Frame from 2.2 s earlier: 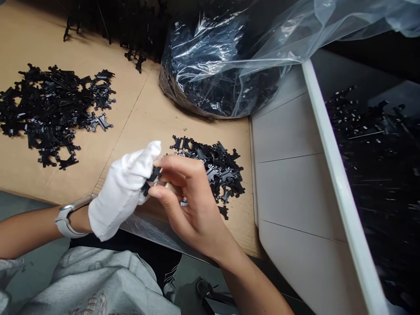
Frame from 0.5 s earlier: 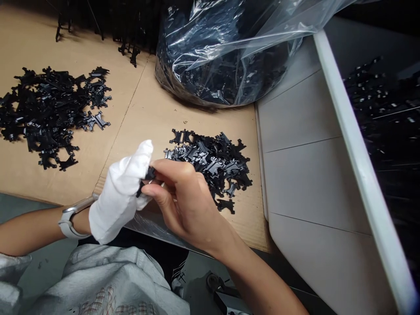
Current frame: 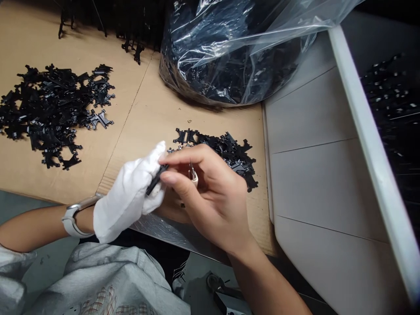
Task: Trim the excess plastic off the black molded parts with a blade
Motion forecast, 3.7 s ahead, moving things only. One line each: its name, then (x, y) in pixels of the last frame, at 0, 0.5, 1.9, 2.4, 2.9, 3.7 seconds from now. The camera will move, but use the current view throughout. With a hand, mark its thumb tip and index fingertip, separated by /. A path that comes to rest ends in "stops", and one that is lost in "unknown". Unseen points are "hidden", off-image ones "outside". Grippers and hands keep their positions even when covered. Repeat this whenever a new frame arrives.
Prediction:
small metal trimming blade: (194, 176) (226, 167) (185, 192) (183, 191) (210, 183) (111, 119)
black molded plastic part: (156, 179) (173, 174) (164, 174) (164, 174) (179, 170) hidden
right hand: (158, 168)/(161, 173) (173, 161)/(183, 174) (166, 195)/(160, 170) (164, 197)/(158, 175) (167, 185)/(176, 156) (108, 130)/(103, 122)

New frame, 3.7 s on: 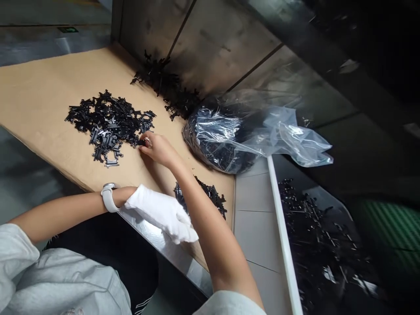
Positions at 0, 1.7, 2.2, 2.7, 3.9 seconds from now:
small metal trimming blade: (147, 142) (212, 211) (216, 213) (212, 212) (243, 217)
black molded plastic part: (140, 143) (200, 207) (204, 207) (197, 205) (203, 211)
left hand: (187, 237)/(184, 242) (194, 203)/(183, 220) (205, 202)/(188, 216) (191, 206)/(186, 215) (201, 210)/(195, 229)
right hand: (141, 148)/(139, 141) (195, 212)/(199, 192) (204, 211)/(197, 192) (204, 208)/(196, 193) (217, 204)/(210, 212)

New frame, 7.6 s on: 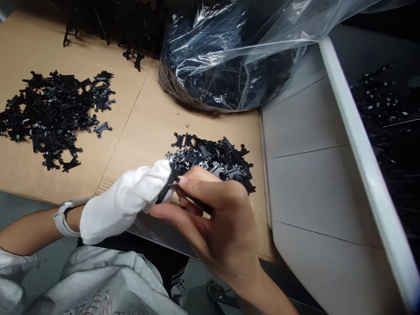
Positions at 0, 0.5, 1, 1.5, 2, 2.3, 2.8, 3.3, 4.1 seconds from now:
small metal trimming blade: (187, 196) (173, 187) (213, 184) (211, 171) (191, 184) (189, 185) (185, 188) (177, 190) hidden
black molded plastic part: (167, 185) (166, 180) (174, 182) (170, 174) (167, 180) (168, 183) (164, 173) (161, 172) hidden
left hand: (173, 185)/(179, 224) (169, 194)/(169, 189) (180, 177)/(168, 191) (170, 160)/(157, 186) unknown
right hand: (144, 206)/(181, 220) (151, 198)/(164, 201) (171, 174)/(180, 169) (206, 168)/(174, 155) (183, 186)/(166, 152) (178, 185)/(160, 166) (176, 189)/(168, 159) (163, 193)/(167, 156) (186, 166)/(191, 154)

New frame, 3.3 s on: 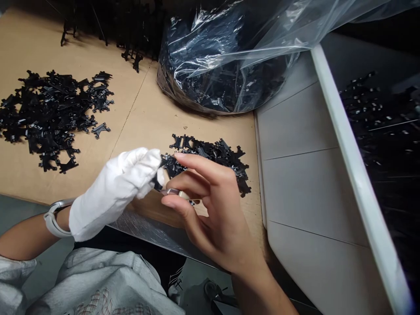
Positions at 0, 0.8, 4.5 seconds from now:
small metal trimming blade: (176, 192) hidden (271, 200)
black molded plastic part: (100, 129) (100, 129) (192, 195)
left hand: (156, 168)/(160, 186) (144, 139)/(146, 143) (184, 172)/(192, 192)
right hand: (162, 195)/(166, 159) (184, 167)/(189, 155) (201, 183)/(213, 203)

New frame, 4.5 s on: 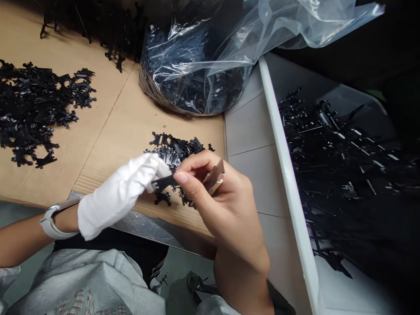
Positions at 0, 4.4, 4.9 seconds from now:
small metal trimming blade: (215, 177) hidden (206, 134)

